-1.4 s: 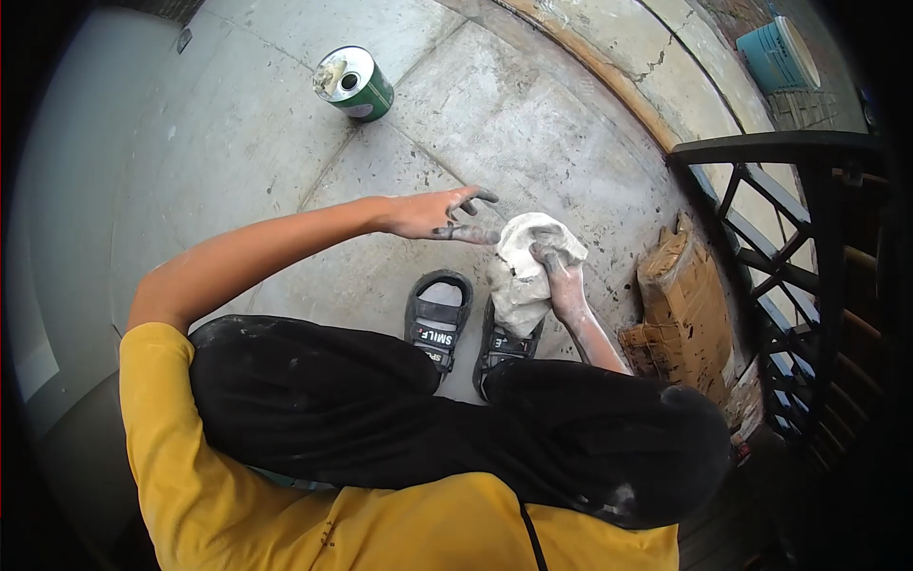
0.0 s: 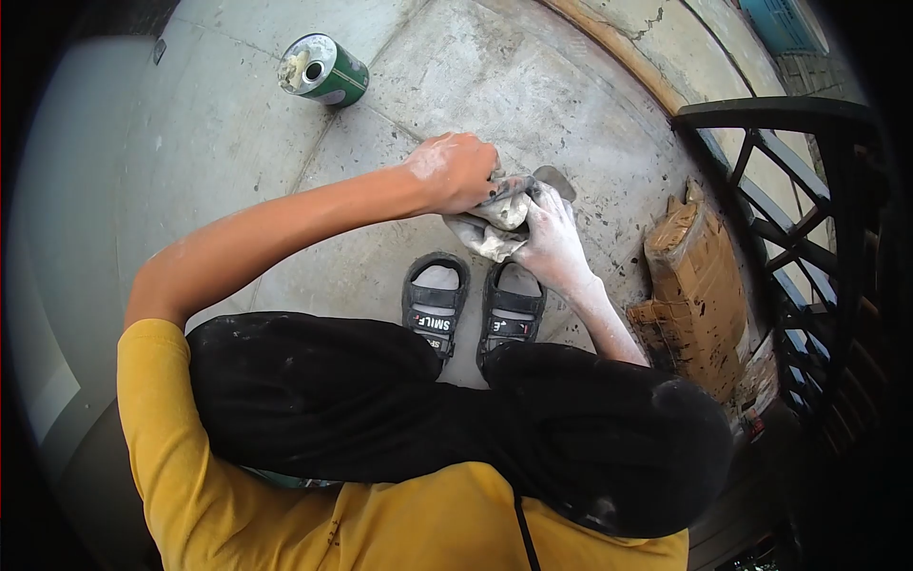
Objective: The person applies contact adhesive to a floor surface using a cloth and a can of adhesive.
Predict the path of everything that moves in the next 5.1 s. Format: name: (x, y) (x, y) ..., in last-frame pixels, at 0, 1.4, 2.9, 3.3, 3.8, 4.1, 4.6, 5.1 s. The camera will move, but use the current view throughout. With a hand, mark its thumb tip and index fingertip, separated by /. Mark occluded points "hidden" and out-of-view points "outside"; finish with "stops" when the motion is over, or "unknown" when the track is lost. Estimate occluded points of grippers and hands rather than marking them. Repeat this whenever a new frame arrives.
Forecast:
stained white-grey cloth rag: (499, 221) (488, 234) (492, 237) (497, 229) (508, 259) (517, 220) (565, 162) (576, 92)
left hand: (504, 191)/(474, 182) (359, 44)/(385, 36) unknown
right hand: (507, 241)/(512, 207) (484, 257)/(482, 240) (482, 254)/(487, 235) (492, 249)/(498, 222) (501, 251)/(490, 246) (506, 236)/(498, 197) (546, 129)/(543, 116) (511, 70)/(508, 56)

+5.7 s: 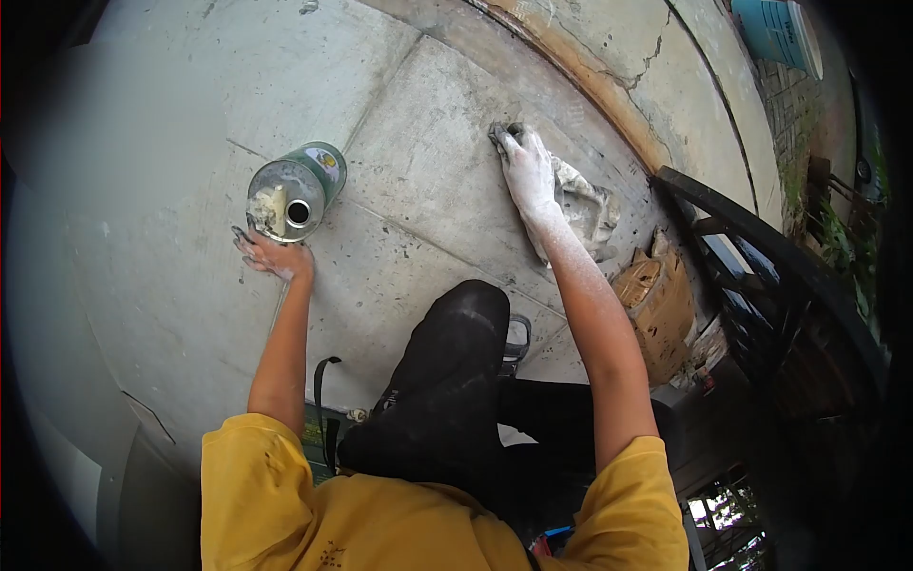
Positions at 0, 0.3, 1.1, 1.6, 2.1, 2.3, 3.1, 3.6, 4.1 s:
stained white-grey cloth rag: (573, 203) (572, 200) (569, 198) (541, 202) (531, 208) (533, 210) (531, 210) (532, 211) (527, 205)
right hand: (504, 151)/(501, 136) (504, 152)/(502, 141) (504, 152)/(507, 141) (503, 126)/(506, 121) (502, 127)/(509, 117) (503, 128)/(508, 118) (508, 124)/(516, 120) (500, 132)/(508, 127) (495, 125)/(501, 121)

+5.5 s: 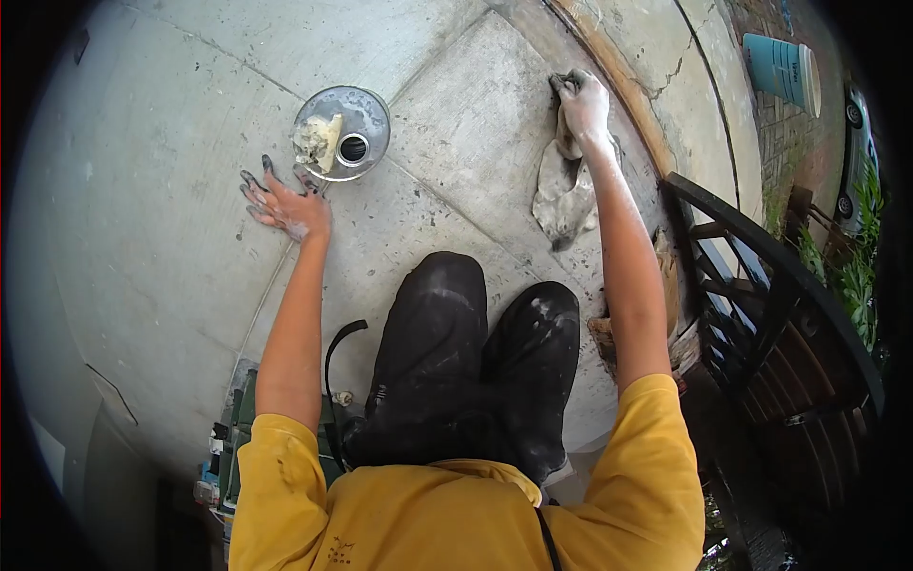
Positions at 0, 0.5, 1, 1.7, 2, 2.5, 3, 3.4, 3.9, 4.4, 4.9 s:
stained white-grey cloth rag: (564, 183) (568, 198) (567, 188) (569, 196) (577, 215) (573, 195) (555, 175) (552, 171) (557, 182) (536, 174) (532, 172)
right hand: (559, 91)/(563, 86) (558, 114)/(560, 109) (553, 102)/(559, 99) (554, 106)/(562, 101) (525, 180)/(525, 171) (529, 129)/(536, 126) (549, 84)/(558, 85) (567, 73)/(574, 75) (575, 84)/(582, 84) (511, 87)/(516, 82) (514, 78)/(520, 73)

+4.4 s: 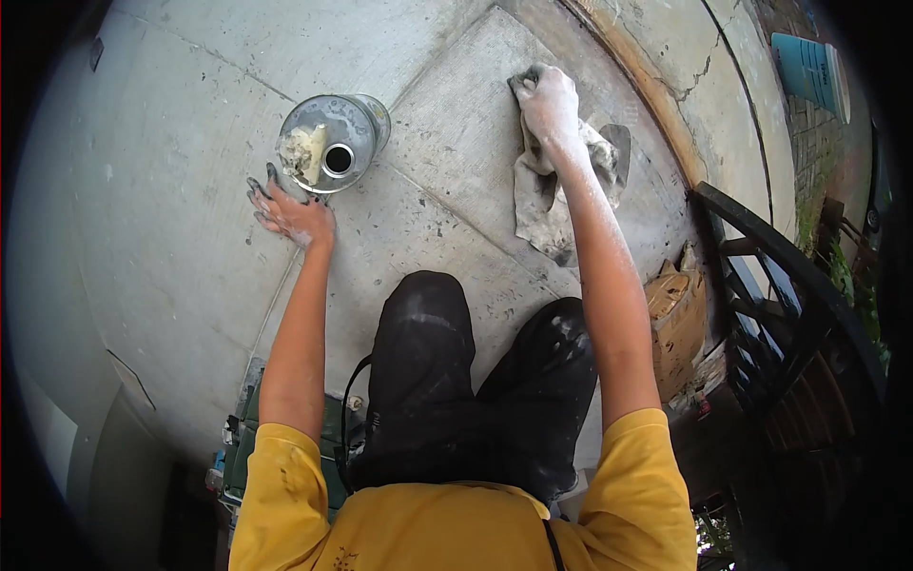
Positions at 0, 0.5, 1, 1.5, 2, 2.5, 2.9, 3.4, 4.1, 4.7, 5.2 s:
stained white-grey cloth rag: (548, 183) (545, 181) (543, 190) (559, 199) (556, 203) (543, 206) (550, 208) (541, 211) (540, 211) (541, 207) (550, 208)
right hand: (519, 88)/(525, 82) (522, 78)/(529, 73) (518, 88)/(524, 85) (508, 126)/(520, 106) (525, 131)/(528, 96) (533, 122)/(540, 84) (514, 123)/(523, 92) (496, 109)/(532, 77) (507, 115)/(528, 84) (512, 113)/(528, 87) (518, 155)/(545, 127)

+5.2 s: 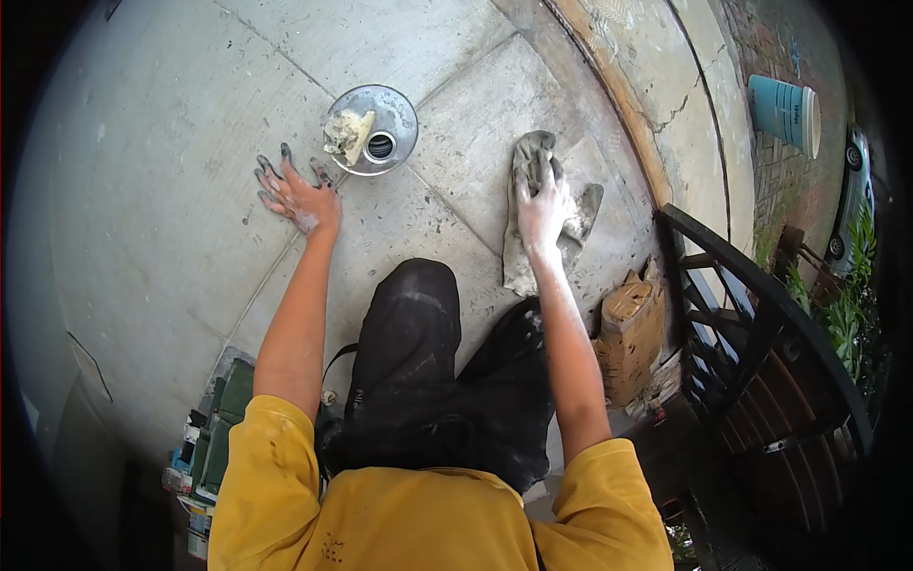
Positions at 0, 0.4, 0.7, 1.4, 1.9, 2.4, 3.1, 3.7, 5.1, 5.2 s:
stained white-grey cloth rag: (542, 214) (535, 204) (537, 203) (530, 211) (531, 197) (527, 209) (526, 205) (524, 244) (554, 253) (562, 246)
right hand: (520, 167)/(544, 145) (530, 134)/(537, 119) (528, 131)/(532, 123) (517, 153)/(523, 125) (516, 134)/(524, 116) (518, 142)/(527, 120) (519, 139)/(532, 112) (511, 196)/(515, 187) (589, 205)/(594, 202) (597, 197)/(600, 193)

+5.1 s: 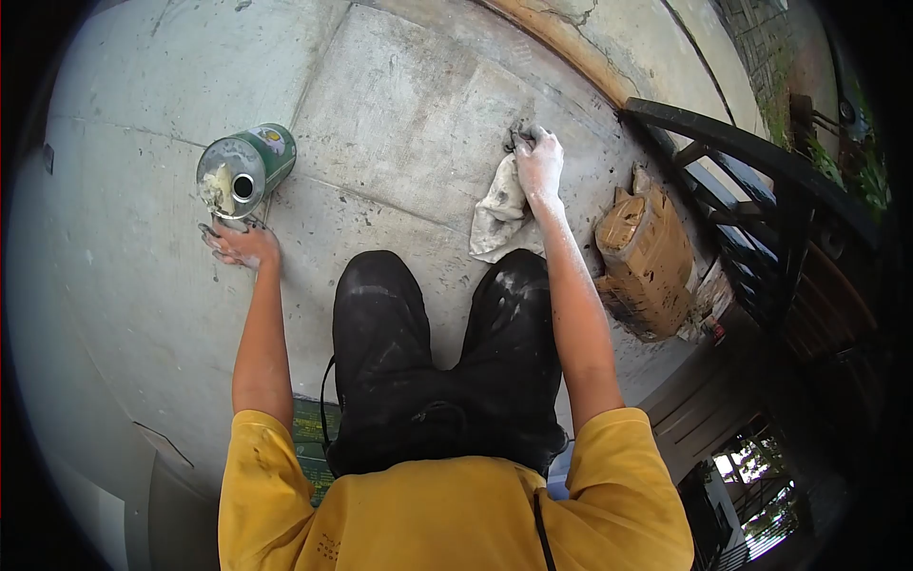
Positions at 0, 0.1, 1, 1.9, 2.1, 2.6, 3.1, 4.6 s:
right hand: (521, 133)/(527, 127) (526, 121)/(531, 115) (520, 149)/(525, 136) (513, 168)/(511, 150) (511, 172)/(511, 150) (525, 149)/(522, 124) (522, 151)/(523, 135) (523, 130)/(530, 122)

